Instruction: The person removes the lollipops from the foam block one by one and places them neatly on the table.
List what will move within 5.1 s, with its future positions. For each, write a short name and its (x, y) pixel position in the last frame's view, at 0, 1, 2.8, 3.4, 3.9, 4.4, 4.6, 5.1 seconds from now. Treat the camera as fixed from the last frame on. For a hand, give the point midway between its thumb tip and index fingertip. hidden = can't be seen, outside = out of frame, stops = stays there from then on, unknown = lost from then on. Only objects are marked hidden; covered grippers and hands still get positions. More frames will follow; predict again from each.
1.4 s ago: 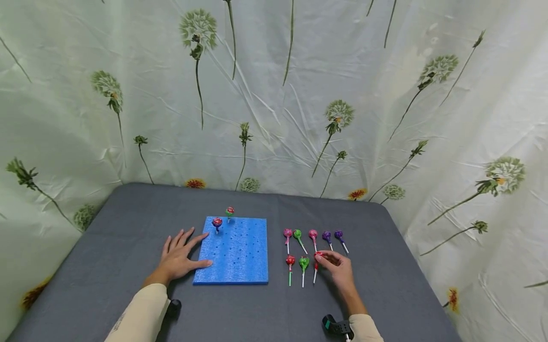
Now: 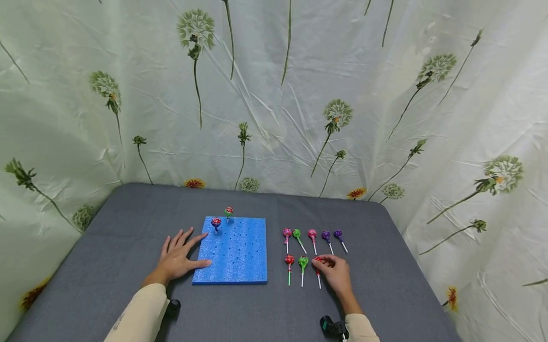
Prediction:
right hand: (314, 262) (318, 253) (237, 230) (217, 223) (208, 224) (209, 223) (209, 223) (217, 221)

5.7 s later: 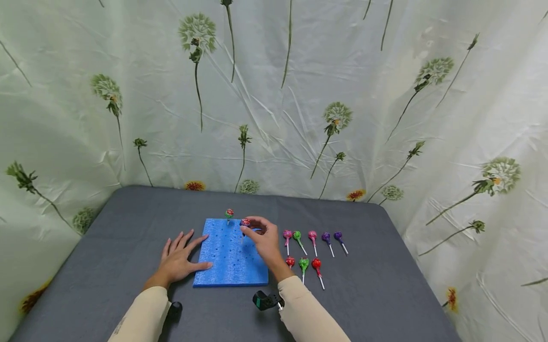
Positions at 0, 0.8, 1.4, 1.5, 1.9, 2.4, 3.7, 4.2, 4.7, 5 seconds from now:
purple lollipop: (245, 227) (275, 241) (297, 250) (301, 251) (322, 259) (334, 265) (330, 266) stops
right hand: (240, 225) (272, 238) (295, 247) (299, 249) (321, 256) (332, 261) (326, 261) (327, 261) (330, 256) (328, 250)

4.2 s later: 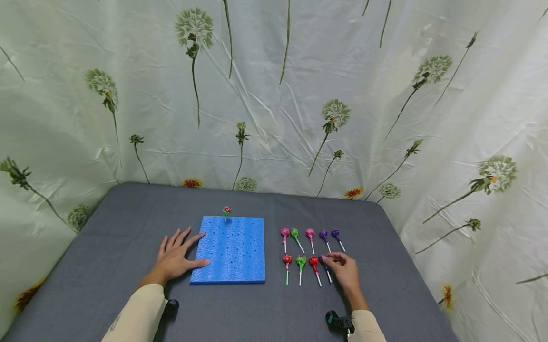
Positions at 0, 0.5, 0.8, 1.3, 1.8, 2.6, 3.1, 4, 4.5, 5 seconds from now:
right hand: (324, 259) (327, 254) (326, 248) (300, 229) (269, 223) (235, 219) (226, 214) (221, 214) (222, 212) (227, 217)

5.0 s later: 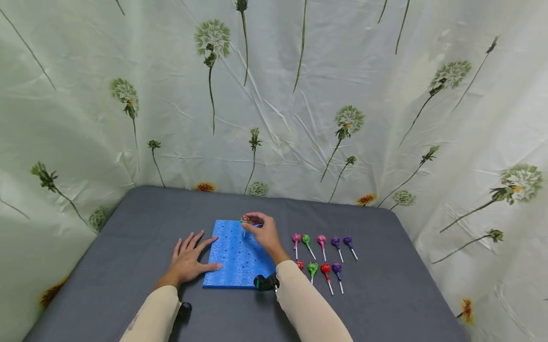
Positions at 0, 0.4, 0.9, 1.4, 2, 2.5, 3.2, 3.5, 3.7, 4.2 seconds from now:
green lollipop: (245, 222) (254, 226) (270, 228) (291, 236) (319, 246) (340, 258) (353, 270) (351, 272) (349, 272) hidden
right hand: (240, 221) (250, 224) (267, 227) (289, 234) (318, 245) (338, 256) (351, 265) (347, 266) (345, 267) unknown

